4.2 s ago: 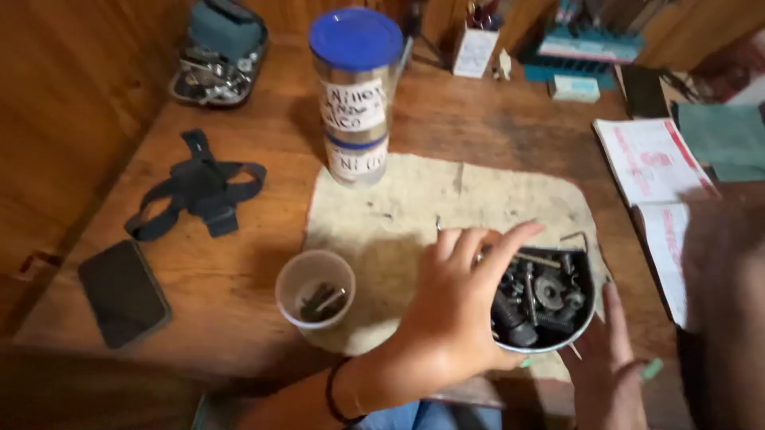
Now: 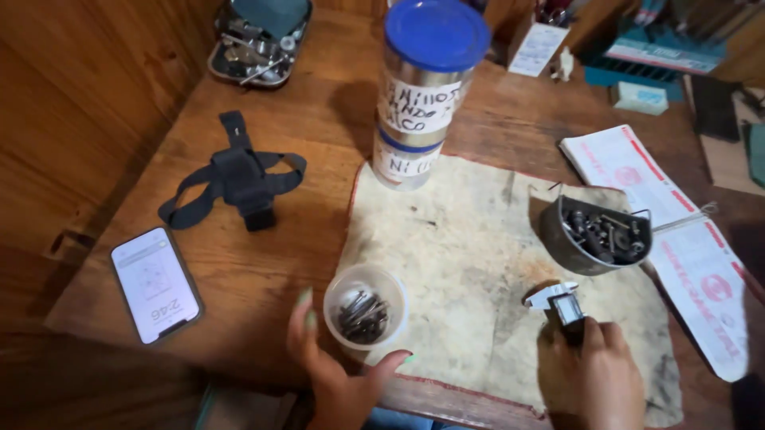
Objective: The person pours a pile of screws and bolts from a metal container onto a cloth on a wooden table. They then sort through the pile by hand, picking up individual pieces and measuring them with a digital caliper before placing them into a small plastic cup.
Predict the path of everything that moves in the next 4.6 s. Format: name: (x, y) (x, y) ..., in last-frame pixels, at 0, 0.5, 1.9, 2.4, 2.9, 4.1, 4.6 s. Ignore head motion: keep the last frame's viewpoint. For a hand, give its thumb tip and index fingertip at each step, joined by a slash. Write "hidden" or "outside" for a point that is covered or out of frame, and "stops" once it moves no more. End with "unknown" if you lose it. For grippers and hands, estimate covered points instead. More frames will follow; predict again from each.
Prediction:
half-round metal container: (596, 235) (596, 235) (587, 241) (596, 243) (573, 226) (520, 226) (521, 226)
small translucent plastic cup: (365, 308) (373, 290) (364, 215) stops
digital caliper: (567, 311) (582, 316) (614, 322) stops
pile of screws and bolts: (602, 235) (602, 235) (591, 241) (600, 241) (572, 230) (520, 231) (529, 235)
left hand: (404, 355)/(315, 316) (407, 316)/(319, 251) (391, 265)/(301, 197) (584, 216)/(545, 227) (543, 183)/(522, 201) (482, 208)/(474, 211) (518, 238)/(521, 240)
right hand: (550, 331)/(575, 335) (571, 347)/(601, 322) outside outside (621, 232)/(611, 230) (585, 211)/(581, 182) (584, 212)/(582, 182)

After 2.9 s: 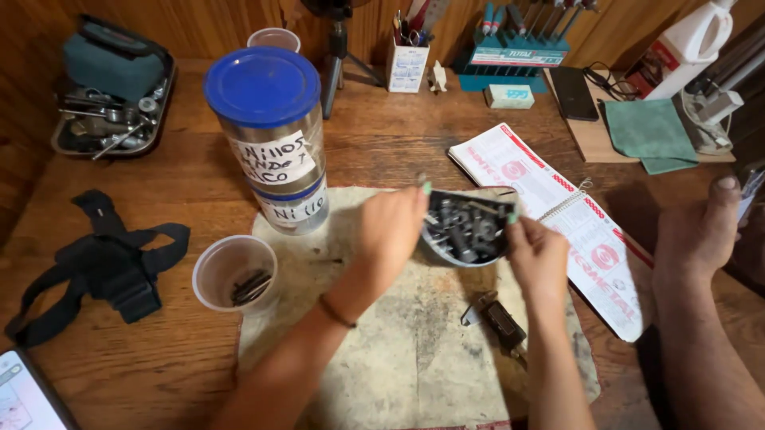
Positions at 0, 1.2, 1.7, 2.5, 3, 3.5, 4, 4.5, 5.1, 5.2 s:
half-round metal container: (466, 227) (414, 240) (413, 241) (411, 242) (408, 250) (401, 251) (396, 250) (392, 263) (375, 274) (373, 275)
pile of screws and bolts: (466, 231) (410, 244) (417, 247) (404, 249) (397, 266) (390, 278) (382, 287) (385, 312) (389, 347) (387, 348)
large black socket bolt: hidden hidden hidden (371, 332) (327, 360) stops
left hand: (423, 195)/(412, 215) (372, 231)/(366, 236) (407, 257)/(409, 259) (378, 342)/(371, 329) (343, 226)/(343, 224) (347, 248)/(349, 241) (341, 251)/(343, 241) (349, 260)/(344, 251) (315, 270)/(321, 255) (312, 269)/(319, 253)
right hand: (506, 223)/(500, 223) (461, 217)/(455, 188) (459, 218)/(454, 188) (458, 226)/(452, 201) (462, 242)/(467, 224) (438, 260)/(445, 241) (428, 270)/(437, 250) (409, 300)/(418, 289) (390, 316)/(423, 267) (389, 321)/(421, 270)

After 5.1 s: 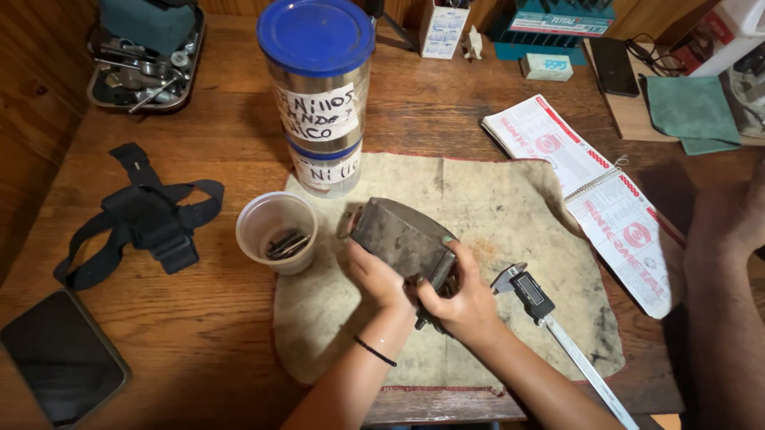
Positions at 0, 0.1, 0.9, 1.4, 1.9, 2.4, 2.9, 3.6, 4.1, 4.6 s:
half-round metal container: (404, 241) (402, 242) (402, 240) (408, 228) (431, 216) (446, 205) (495, 189) (490, 199) stops
pile of screws and bolts: (433, 303) (431, 304) (411, 276) stops
left hand: (347, 232)/(352, 219) (345, 231)/(350, 217) (339, 240)/(346, 221) (334, 234)/(333, 218) (344, 223)/(349, 215) (351, 229)/(350, 225) (389, 262)/(378, 228) (373, 255)/(374, 229) (380, 233)/(390, 243) (417, 257)/(424, 243)
right hand: (418, 282)/(453, 236) (417, 287)/(450, 240) (425, 291)/(412, 291) (433, 285)/(430, 280) (456, 260)/(465, 262) (484, 240)/(500, 238) (544, 174)/(527, 196) (544, 194)/(563, 209) (562, 319)/(567, 294) (426, 269)/(425, 231)

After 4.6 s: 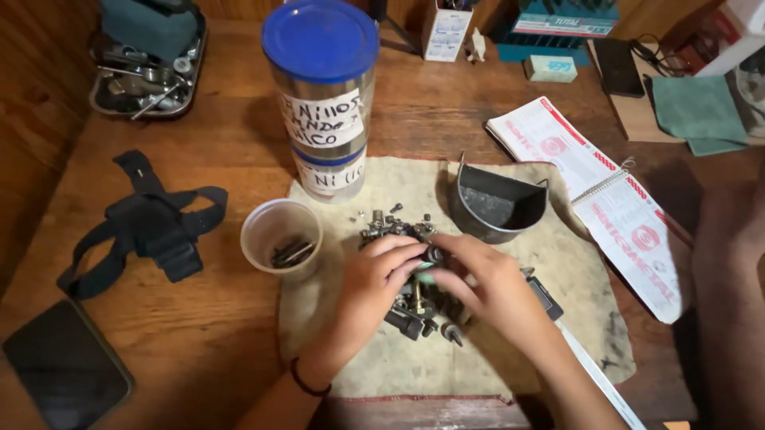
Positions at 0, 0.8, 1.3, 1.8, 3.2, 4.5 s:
left hand: (420, 261)/(428, 246) (387, 280)/(413, 259) (398, 299)/(418, 293) (407, 269)/(403, 252) (404, 274)/(412, 255) (398, 285)/(379, 278)
right hand: (430, 273)/(428, 235) (505, 203)/(499, 184) (494, 199)/(494, 190) (421, 268)/(407, 250) (428, 277)/(418, 264) (434, 292)/(426, 281)

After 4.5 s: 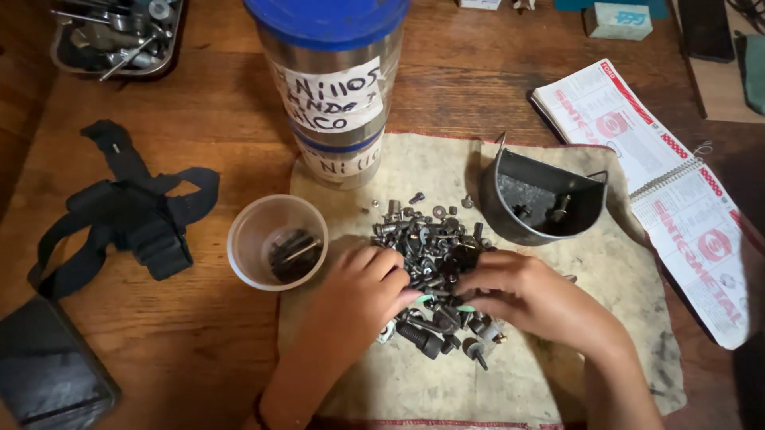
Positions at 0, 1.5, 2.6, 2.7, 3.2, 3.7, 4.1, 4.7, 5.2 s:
small translucent plastic cup: (279, 242) (279, 242) (303, 215) (305, 201) (295, 195) stops
left hand: (420, 296)/(398, 288) (377, 278)/(405, 242) (351, 238)/(224, 162) (352, 226)/(227, 140) (334, 293)/(327, 273) (287, 299)/(289, 272) (246, 286)/(245, 258) (265, 287)/(257, 260) (238, 278)/(228, 254)
right hand: (464, 311)/(453, 296) (491, 279)/(444, 271) (440, 263)/(432, 239) (444, 263)/(436, 234) (474, 237)/(467, 217) (492, 224)/(486, 207) (507, 229)/(497, 215) (504, 226)/(494, 212) (499, 230)/(490, 216)

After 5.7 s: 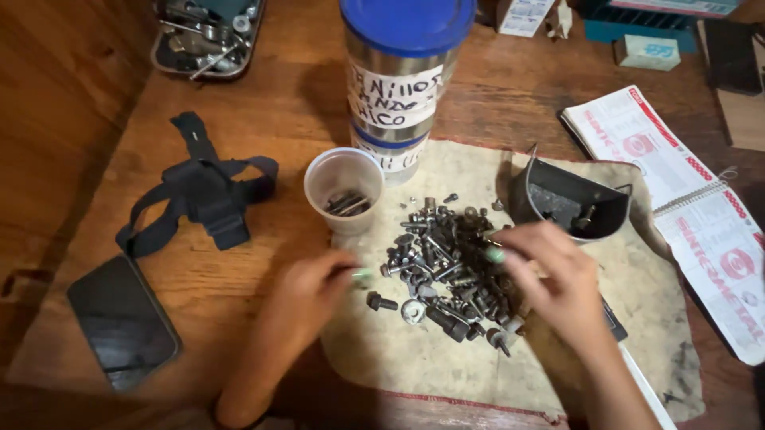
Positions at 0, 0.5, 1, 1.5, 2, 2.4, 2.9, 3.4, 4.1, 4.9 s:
left hand: (350, 275)/(359, 264) (460, 199)/(476, 194) (415, 198)/(418, 198) (414, 194)/(419, 197) (470, 205)/(480, 196) (457, 209)/(462, 215) (542, 202)/(545, 212) (537, 299)/(536, 317) (522, 312)/(528, 309) (561, 230)/(562, 222)
right hand: (503, 256)/(493, 239) (568, 207)/(574, 198) (552, 229)/(566, 202) (575, 208)/(584, 189) (520, 247)/(499, 233) (507, 251)/(501, 228) (569, 216)/(586, 204) (550, 305)/(525, 292) (584, 225)/(601, 205) (596, 244)/(601, 226)

